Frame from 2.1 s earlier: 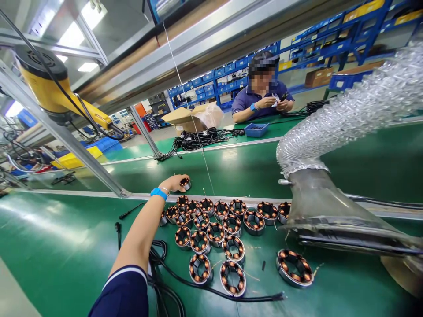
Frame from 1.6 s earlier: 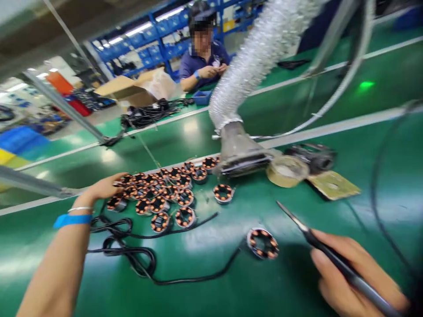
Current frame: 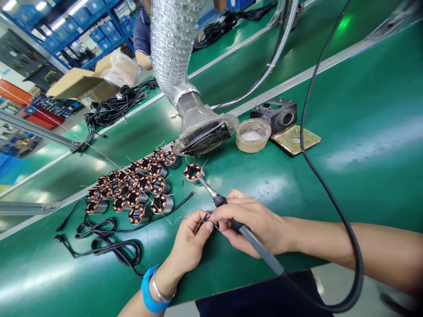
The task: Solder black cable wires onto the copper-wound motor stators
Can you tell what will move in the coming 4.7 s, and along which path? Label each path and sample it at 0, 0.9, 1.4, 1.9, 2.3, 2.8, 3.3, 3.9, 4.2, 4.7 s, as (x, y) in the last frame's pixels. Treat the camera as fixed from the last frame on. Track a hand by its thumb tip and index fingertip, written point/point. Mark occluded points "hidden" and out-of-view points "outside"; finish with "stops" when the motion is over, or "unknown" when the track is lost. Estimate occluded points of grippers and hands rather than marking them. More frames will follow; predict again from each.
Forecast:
soldering iron: (245, 231) (244, 226) (243, 223) (237, 224) (233, 218) (235, 230) (254, 229) (246, 208) (240, 210) (240, 210)
copper-wound stator: (193, 173) (193, 173) (193, 173) (193, 173) (193, 173) (193, 173) (195, 177) (219, 214) stops
copper-wound stator: (221, 222) (222, 220) (223, 218) (222, 216) (220, 215) (231, 230) (243, 248) (249, 254) stops
left hand: (216, 221)/(213, 227) (211, 225)/(208, 233) (214, 220)/(217, 227) (213, 223)/(217, 229) (211, 223)/(216, 230) (222, 250)/(222, 240) (197, 186)/(200, 184) (206, 202)/(211, 209) (202, 201)/(199, 215) (206, 200)/(205, 214)
right hand: (230, 224)/(214, 221) (229, 221)/(217, 219) (227, 222)/(216, 215) (222, 220)/(209, 217) (222, 218)/(206, 211) (225, 218)/(210, 221) (239, 230)/(228, 221) (232, 223)/(221, 206) (227, 224)/(216, 206) (230, 224)/(217, 206)

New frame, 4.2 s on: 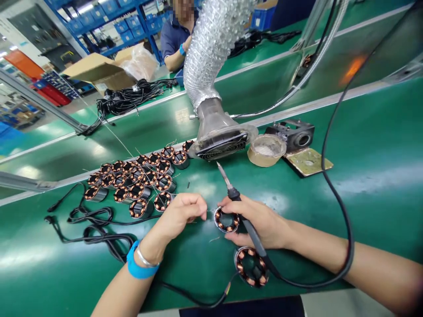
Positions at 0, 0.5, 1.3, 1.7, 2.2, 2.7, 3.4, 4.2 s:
soldering iron: (246, 220) (246, 221) (248, 220) (256, 217) (256, 216) (256, 216) (252, 217) (257, 224)
copper-wound stator: (227, 219) (228, 219) (229, 219) (235, 218) (237, 214) (238, 213) (234, 219) (237, 219)
black power cable: (96, 216) (96, 216) (96, 216) (96, 216) (95, 218) (95, 217) (103, 224) (101, 223)
left hand: (209, 204)/(203, 219) (212, 204)/(208, 218) (222, 233)/(216, 242) (230, 238)/(233, 244) (188, 221)/(191, 218) (187, 205)/(187, 207) (180, 209)/(196, 204) (226, 218)/(229, 227)
right hand: (229, 233)/(223, 212) (232, 233)/(224, 212) (235, 230)/(225, 211) (240, 226)/(228, 208) (244, 221)/(231, 204) (246, 219)/(232, 203) (230, 217)/(227, 208) (232, 216)/(233, 214)

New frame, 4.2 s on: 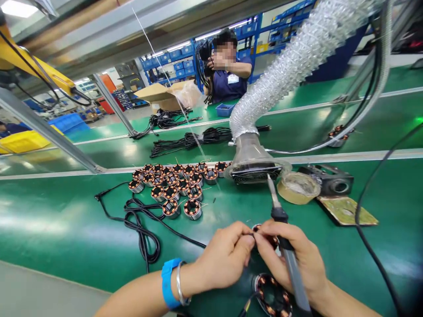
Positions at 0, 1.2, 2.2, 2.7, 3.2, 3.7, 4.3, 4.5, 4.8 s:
soldering iron: (287, 248) (282, 242) (338, 233) (333, 236) (332, 259) (341, 258) (339, 260) (336, 259) (340, 259)
black power cable: (142, 209) (156, 201) (164, 200) (167, 199) stops
thin solder wire: (182, 110) (182, 110) (187, 145) (188, 146) (189, 146) (188, 148) stops
left hand: (254, 236)/(254, 247) (247, 234)/(240, 244) (242, 217)/(237, 230) (244, 218)/(239, 232) (246, 218)/(241, 232) (244, 219)/(240, 233) stops
right hand: (260, 236)/(263, 232) (258, 231)/(255, 228) (299, 225)/(290, 219) (294, 227)/(287, 223) (295, 244)/(279, 235) (303, 244)/(286, 233) (298, 246)/(282, 235) (298, 247)/(282, 237) (301, 247)/(286, 236)

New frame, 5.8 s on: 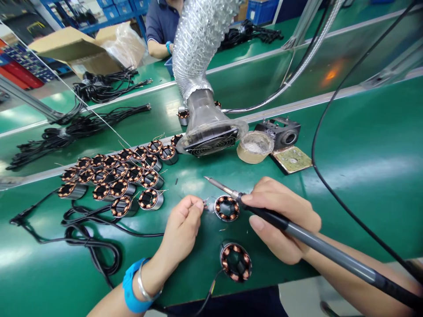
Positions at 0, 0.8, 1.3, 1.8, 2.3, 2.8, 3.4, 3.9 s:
soldering iron: (290, 227) (243, 218) (231, 222) (304, 224) (294, 219) (292, 253) (305, 251) (306, 249)
copper-wound stator: (227, 209) (217, 212) (216, 212) (228, 210) stops
thin solder wire: (111, 129) (110, 119) (107, 125) (109, 123) (111, 126) (113, 127) (110, 127) (110, 126)
left hand: (204, 198)/(202, 212) (205, 203)/(201, 219) (205, 204)/(201, 220) (204, 203)/(205, 216) stops
right hand: (257, 216)/(245, 202) (222, 209)/(209, 209) (218, 208)/(203, 204) (268, 217)/(254, 202) (262, 214)/(252, 205) (262, 240)/(245, 229) (270, 238)/(255, 225) (270, 231)/(260, 217)

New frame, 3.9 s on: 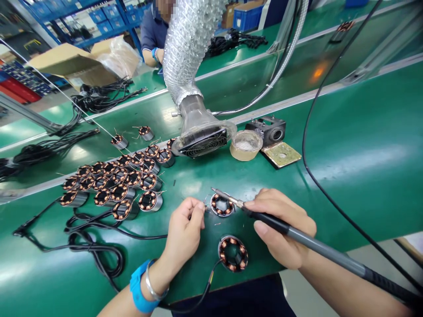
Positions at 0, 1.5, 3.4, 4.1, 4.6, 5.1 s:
soldering iron: (290, 232) (233, 232) hidden (227, 219) (229, 234) (240, 224)
copper-wound stator: (146, 133) (146, 133) (96, 155) hidden hidden hidden
black power cable: (93, 220) (83, 228) (80, 235) (80, 235) (72, 234) (79, 230)
thin solder wire: (109, 134) (21, 61) stops
left hand: (202, 202)/(203, 216) (206, 211)/(207, 229) (97, 160)/(94, 155) (69, 181)/(73, 174) (207, 207)/(205, 225) (210, 207)/(207, 221)
right hand: (260, 220)/(249, 207) (223, 221)/(206, 218) unknown

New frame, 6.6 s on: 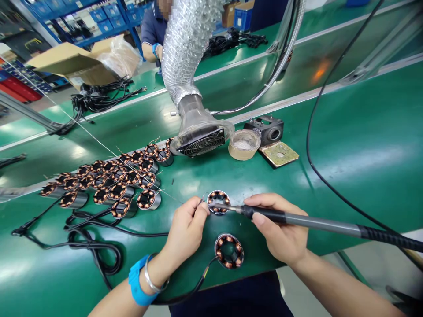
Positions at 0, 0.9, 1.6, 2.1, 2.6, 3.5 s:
soldering iron: (286, 217) (291, 244) (285, 254) (290, 250) (288, 252) (291, 248)
thin solder wire: (106, 148) (108, 149) (111, 151) stops
right hand: (254, 212)/(247, 205) (258, 233)/(250, 218) (252, 239)/(242, 228) (255, 236)/(246, 224) (253, 238)/(244, 225) (258, 236)/(250, 221)

